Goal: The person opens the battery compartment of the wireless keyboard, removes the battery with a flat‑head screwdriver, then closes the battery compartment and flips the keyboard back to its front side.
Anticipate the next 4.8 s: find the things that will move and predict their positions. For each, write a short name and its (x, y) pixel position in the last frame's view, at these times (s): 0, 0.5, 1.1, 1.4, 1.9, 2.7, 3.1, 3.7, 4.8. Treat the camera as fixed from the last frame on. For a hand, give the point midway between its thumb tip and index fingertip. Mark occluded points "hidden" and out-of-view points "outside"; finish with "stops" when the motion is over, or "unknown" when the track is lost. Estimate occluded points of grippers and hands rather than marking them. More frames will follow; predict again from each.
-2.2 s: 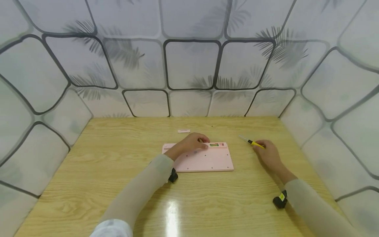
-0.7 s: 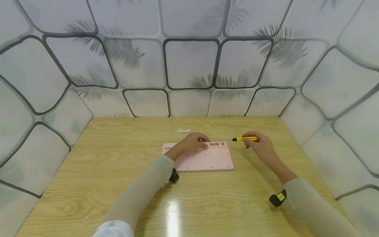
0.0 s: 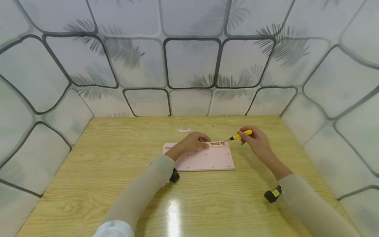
yellow-handled screwdriver: (236, 137) (233, 136) (232, 136) (228, 135) (225, 134) (228, 133) (231, 134) (235, 137) (236, 139)
right hand: (240, 132) (236, 131) (233, 131) (228, 131) (223, 131) (227, 129) (232, 128) (239, 131) (243, 133)

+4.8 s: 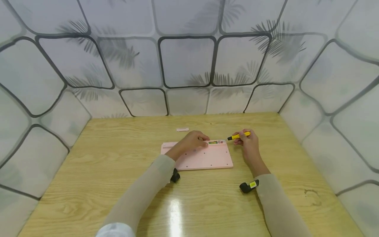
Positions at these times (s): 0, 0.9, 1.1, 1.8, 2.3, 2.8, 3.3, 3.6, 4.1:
yellow-handled screwdriver: (234, 137) (235, 136) (234, 136) (235, 130) (237, 127) (242, 130) (254, 133) (259, 137) (260, 142)
right hand: (240, 131) (243, 130) (242, 131) (239, 128) (241, 126) (246, 133) (255, 135) (260, 138) (261, 144)

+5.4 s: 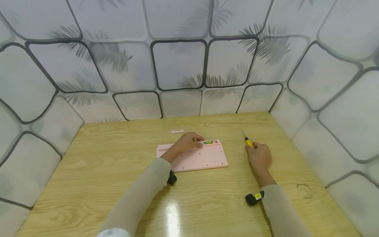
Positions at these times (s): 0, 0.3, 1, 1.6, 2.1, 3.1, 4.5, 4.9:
left hand: (204, 142) (204, 142) (204, 142) (204, 141) (204, 142) (207, 141) (212, 141) (212, 140)
right hand: (250, 144) (249, 141) (221, 139) (216, 141) stops

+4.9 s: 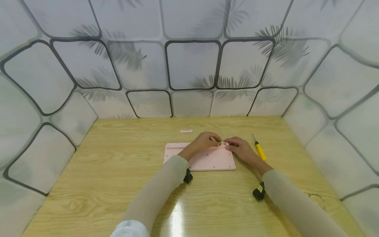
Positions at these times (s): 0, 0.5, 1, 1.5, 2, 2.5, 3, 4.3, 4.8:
green battery: (217, 143) (212, 140) (210, 142) (210, 142) (197, 137) (185, 137) (182, 136) stops
left hand: (220, 142) (219, 140) (212, 141) (208, 141) (195, 136) (183, 136) (181, 136) (180, 133) (185, 129)

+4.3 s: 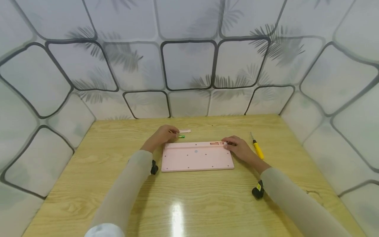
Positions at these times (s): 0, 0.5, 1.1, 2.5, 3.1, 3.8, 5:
pink battery cover: (185, 131) (185, 131) (186, 131) (190, 127) (205, 134) (216, 142) (219, 142)
left hand: (178, 133) (183, 129) (184, 131) (190, 126) (205, 133) (214, 141) (217, 141)

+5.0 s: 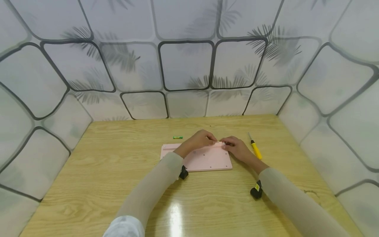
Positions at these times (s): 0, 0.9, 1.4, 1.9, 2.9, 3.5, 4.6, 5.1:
pink wireless keyboard: (196, 157) (196, 157) (196, 157) (196, 157) (196, 157) (196, 157) (205, 142) (212, 138)
left hand: (215, 142) (214, 143) (216, 143) (215, 142) (221, 144) (224, 144) (219, 113) (215, 103)
right hand: (221, 143) (220, 144) (221, 144) (221, 143) (224, 144) (226, 145) (228, 121) (225, 108)

